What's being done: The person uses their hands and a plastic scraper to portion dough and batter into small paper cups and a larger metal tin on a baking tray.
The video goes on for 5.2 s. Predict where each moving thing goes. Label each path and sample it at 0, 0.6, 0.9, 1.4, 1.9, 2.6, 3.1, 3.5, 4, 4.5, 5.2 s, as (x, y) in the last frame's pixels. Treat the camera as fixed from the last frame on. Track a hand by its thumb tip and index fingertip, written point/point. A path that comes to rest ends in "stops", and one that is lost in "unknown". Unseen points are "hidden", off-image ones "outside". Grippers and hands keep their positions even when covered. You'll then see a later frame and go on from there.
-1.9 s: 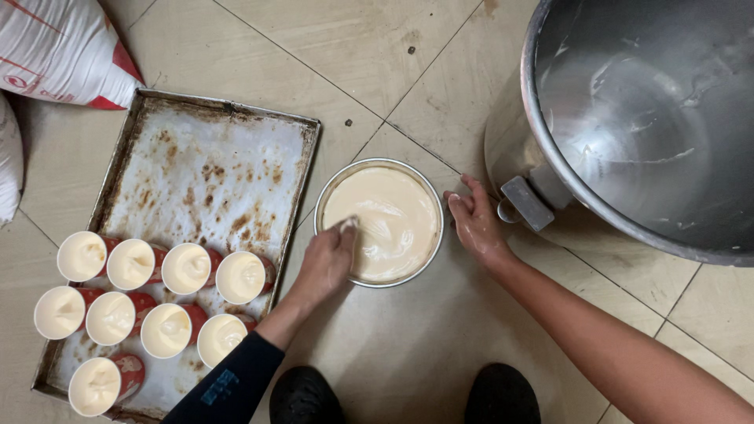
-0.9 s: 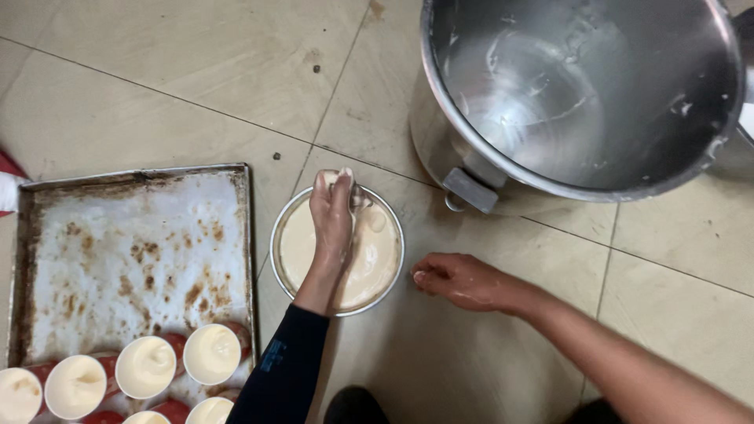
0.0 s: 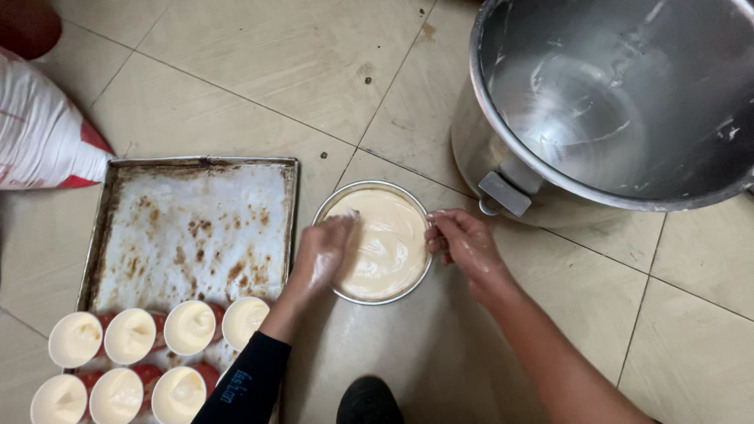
left hand: (346, 213)/(355, 212) (260, 212)/(346, 169) (272, 233)/(346, 195) (322, 235)/(369, 217) (359, 173)/(323, 159) (391, 223)/(369, 212) (404, 283)/(385, 277) (364, 238)/(360, 255) (349, 229)/(335, 238) (398, 270)/(398, 232) (392, 287)/(397, 225)
right hand: (434, 218)/(424, 222) (316, 296)/(301, 270) (328, 280)/(325, 253) (350, 249)/(365, 251) (370, 227)/(375, 238) (373, 209)/(373, 211) (361, 226)/(369, 229) (339, 290)/(340, 261) (360, 248)/(374, 244) (369, 235)/(371, 247) (358, 249)/(388, 157)

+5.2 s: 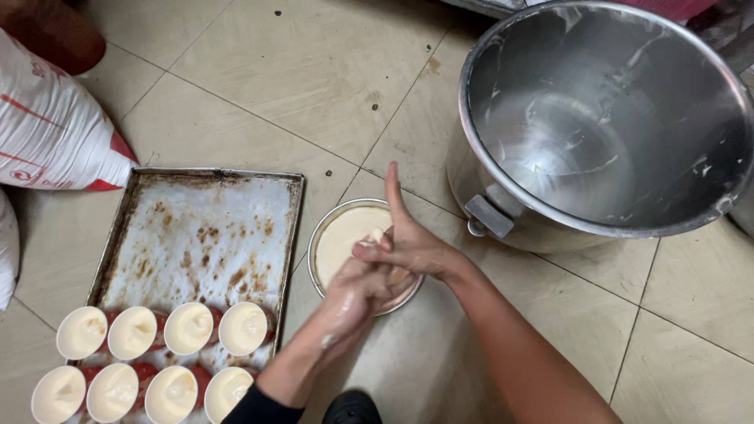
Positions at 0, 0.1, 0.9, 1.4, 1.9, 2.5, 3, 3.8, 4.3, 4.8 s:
round metal cake tin of batter: (366, 257) (366, 257) (366, 257) (366, 257) (366, 257) (366, 257) (366, 257) (371, 253) (381, 245) (388, 264)
left hand: (390, 289)/(398, 233) (353, 275)/(368, 216) (399, 247)/(338, 212) (405, 282)/(402, 233) (408, 291)/(405, 253) (303, 225)/(351, 207) (372, 264)/(401, 212) (349, 242)/(346, 237) (313, 315)/(318, 301) (50, 399)/(34, 386)
right hand: (361, 253)/(394, 174) (371, 232)/(409, 159) (376, 237)/(369, 258) (386, 220)/(396, 247) (352, 254)/(374, 175) (361, 242)/(328, 217) (411, 213)/(370, 206) (424, 235)/(437, 209) (421, 220)/(423, 180) (215, 213)/(208, 193)

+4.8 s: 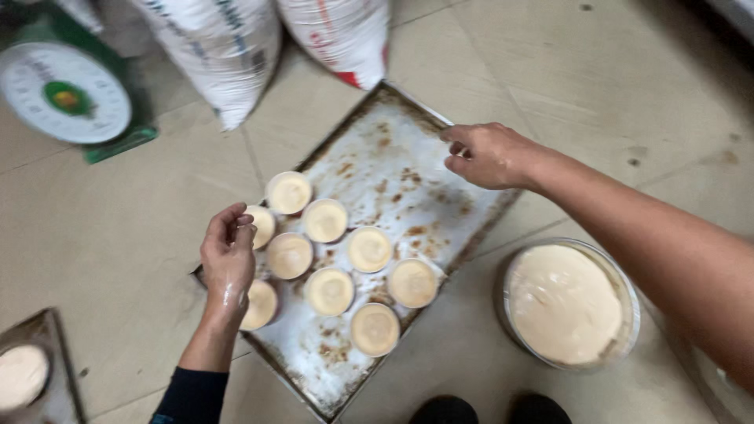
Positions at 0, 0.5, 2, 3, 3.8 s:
red paper cup of batter: (256, 305) (256, 305) (309, 135) (348, 163) (184, 263)
red paper cup of batter: (324, 220) (324, 220) (402, 117) (403, 168) (310, 185)
left hand: (250, 225)/(242, 207) (196, 349)/(205, 345) (342, 169)/(291, 84) (374, 202)/(342, 127) (226, 277)/(164, 236)
right hand: (452, 162)/(448, 140) (375, 179)/(373, 164) (393, 145)/(415, 75) (402, 202)/(404, 128) (308, 210)/(309, 146)

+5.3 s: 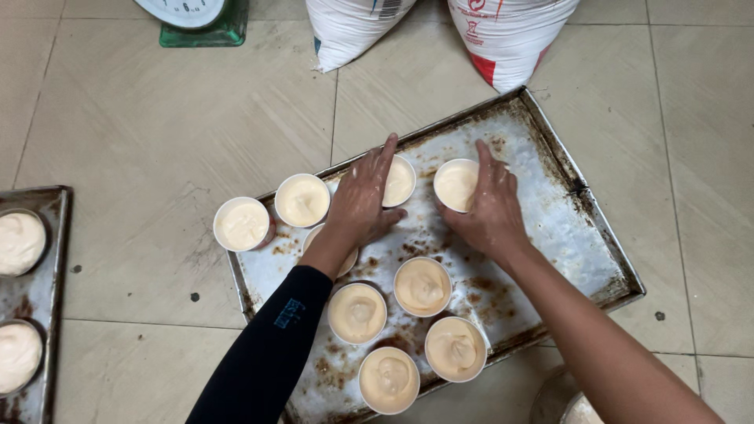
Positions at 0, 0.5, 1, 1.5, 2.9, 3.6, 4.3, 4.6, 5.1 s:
red paper cup of batter: (459, 185) (432, 175) (428, 190) (424, 180) (409, 214) (395, 219) (388, 235) stops
red paper cup of batter: (391, 180) (372, 176) (364, 175) stops
red paper cup of batter: (303, 200) (303, 200) (302, 187) (273, 133) (308, 193) (302, 202) stops
red paper cup of batter: (329, 250) (329, 250) (329, 250) (329, 250) (329, 250) (343, 241) (274, 280) (194, 320) (83, 418)
red paper cup of batter: (422, 286) (422, 286) (422, 286) (422, 286) (422, 286) (422, 286) (423, 278) (409, 259) (145, 325)
left hand: (404, 217)/(390, 132) (386, 212)/(365, 129) (331, 200)/(284, 135) (291, 140)/(247, 60) (335, 213)/(286, 146) (372, 259)/(316, 210) (305, 300)/(236, 243) (234, 333)/(138, 297) (140, 413)/outside
right hand: (442, 208)/(482, 139) (418, 194)/(457, 133) (414, 210)/(451, 143) (408, 196)/(456, 130) (399, 238)/(428, 167) (389, 250)/(416, 173) (419, 312)/(430, 234) (403, 287)/(422, 200) (177, 357)/(135, 265)

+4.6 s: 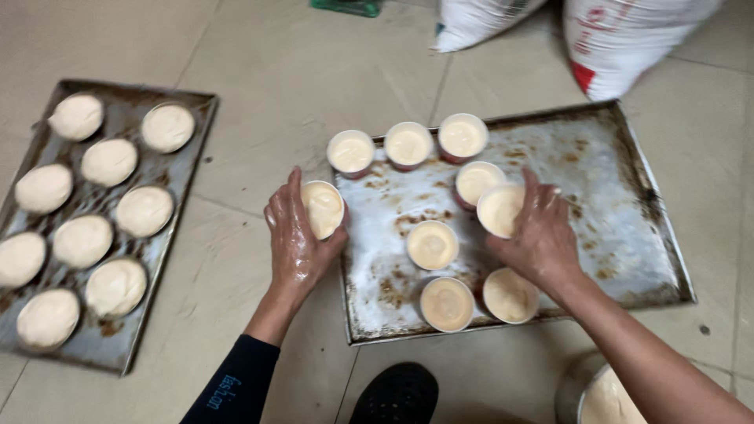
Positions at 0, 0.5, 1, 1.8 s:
red paper cup of batter: (318, 208) (220, 252) (238, 265) (331, 223)
red paper cup of batter: (504, 210) (284, 195) (274, 225) (408, 194)
left hand: (342, 230)/(294, 171) (261, 265)/(183, 224) (273, 281)/(213, 233) (351, 249)/(315, 189)
right hand: (485, 239)/(527, 166) (297, 234)/(295, 150) (296, 256)/(272, 190) (394, 212)/(424, 154)

